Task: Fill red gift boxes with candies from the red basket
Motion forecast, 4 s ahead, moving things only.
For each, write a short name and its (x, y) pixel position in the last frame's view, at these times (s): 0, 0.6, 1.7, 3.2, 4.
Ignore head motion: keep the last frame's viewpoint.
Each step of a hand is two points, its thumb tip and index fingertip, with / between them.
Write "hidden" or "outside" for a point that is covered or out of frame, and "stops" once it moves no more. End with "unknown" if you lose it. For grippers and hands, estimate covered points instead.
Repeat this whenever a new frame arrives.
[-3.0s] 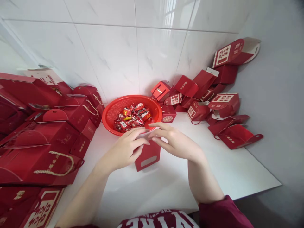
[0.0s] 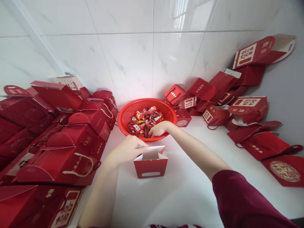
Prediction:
left hand: (151, 148)/(142, 160) (153, 147)/(149, 158) (154, 147)/(148, 157) (146, 131)/(145, 128) (146, 126)/(151, 123)
right hand: (154, 137)/(147, 138) (154, 139)/(145, 128) (163, 134)/(162, 130) (160, 158)/(157, 156) (159, 155)/(157, 156)

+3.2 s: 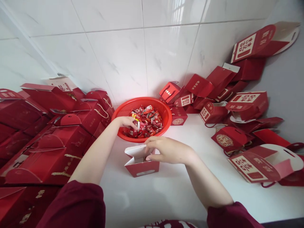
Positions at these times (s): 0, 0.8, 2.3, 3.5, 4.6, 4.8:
left hand: (140, 131)/(140, 128) (139, 127)/(144, 123) (135, 139)/(136, 134) (139, 124)/(139, 122) (142, 128)/(136, 128) (142, 127)/(136, 128)

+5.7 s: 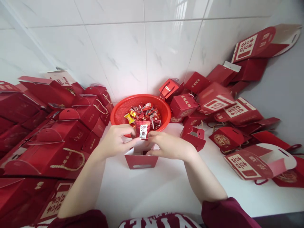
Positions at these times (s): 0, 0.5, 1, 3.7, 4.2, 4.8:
red candy packet with white label: (143, 130) (141, 156) hidden hidden hidden hidden
left hand: (139, 137)/(134, 140) (133, 158)/(131, 163) (131, 174)/(132, 164) (132, 127)/(131, 124) (131, 133)/(132, 129) (135, 127)/(134, 126)
right hand: (149, 154)/(145, 151) (150, 163)/(145, 149) (151, 169)/(140, 155) unknown

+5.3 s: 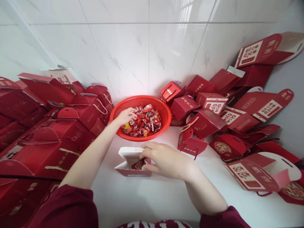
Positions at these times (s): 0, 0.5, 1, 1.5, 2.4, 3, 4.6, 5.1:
red gift box with oval window: (134, 163) (134, 162) (134, 162) (140, 160) (145, 156) (146, 156) (140, 163) (130, 179)
left hand: (137, 119)/(137, 120) (130, 137)/(131, 132) (140, 121)/(138, 123) (140, 127)/(137, 125) (138, 114)/(133, 121) (149, 153)/(151, 151) (137, 159)/(144, 155) (124, 178)/(129, 178)
right hand: (145, 167)/(142, 162) (145, 166)/(141, 161) (145, 166)/(141, 161) (155, 172)/(146, 159) (156, 163)/(148, 152) (155, 162)/(150, 153) (147, 154)/(143, 156) (133, 176)/(134, 178)

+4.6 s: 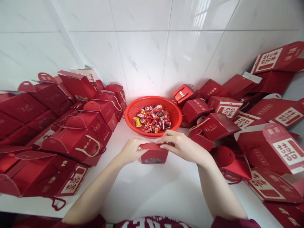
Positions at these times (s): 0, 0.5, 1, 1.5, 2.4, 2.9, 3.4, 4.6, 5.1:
red gift box with oval window: (154, 153) (145, 166) (105, 136) (46, 91) (75, 92) (84, 94) stops
red gift box with red cord handles: (271, 149) (271, 149) (271, 149) (271, 149) (271, 149) (269, 147) (265, 142) (165, 163) (162, 164)
left hand: (151, 150)/(156, 147) (140, 164)/(144, 165) unknown
right hand: (161, 145)/(157, 147) (148, 163)/(148, 165) (178, 145)/(172, 145) (174, 143)/(169, 144) (181, 145)/(177, 141) (260, 131)/(253, 125) (279, 129)/(292, 122) (172, 146)/(167, 145) (170, 147)/(171, 148)

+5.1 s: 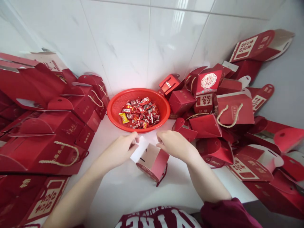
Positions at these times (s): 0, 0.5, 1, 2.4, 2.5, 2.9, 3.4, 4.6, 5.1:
red gift box with red cord handles: (153, 161) (155, 168) (146, 156) (146, 162) (146, 162) (147, 156) stops
yellow wrapped candy: (124, 118) (124, 118) (124, 118) (124, 118) (124, 118) (124, 118) (124, 118) (134, 121) (147, 166)
left hand: (139, 145)/(138, 146) (143, 163)/(137, 167) (133, 154)/(129, 159) (140, 174)/(135, 177) (140, 173)/(137, 176) (140, 171)/(137, 172) (123, 109)/(125, 107) (134, 114)/(130, 109) (146, 174)/(144, 143)
right hand: (159, 143)/(161, 143) (153, 149)/(156, 152) (151, 151)/(147, 154) (151, 181)/(143, 143) (148, 178)/(141, 144) (150, 175)/(145, 141) (153, 172)/(151, 140) (153, 173)/(150, 141) (149, 173)/(149, 142)

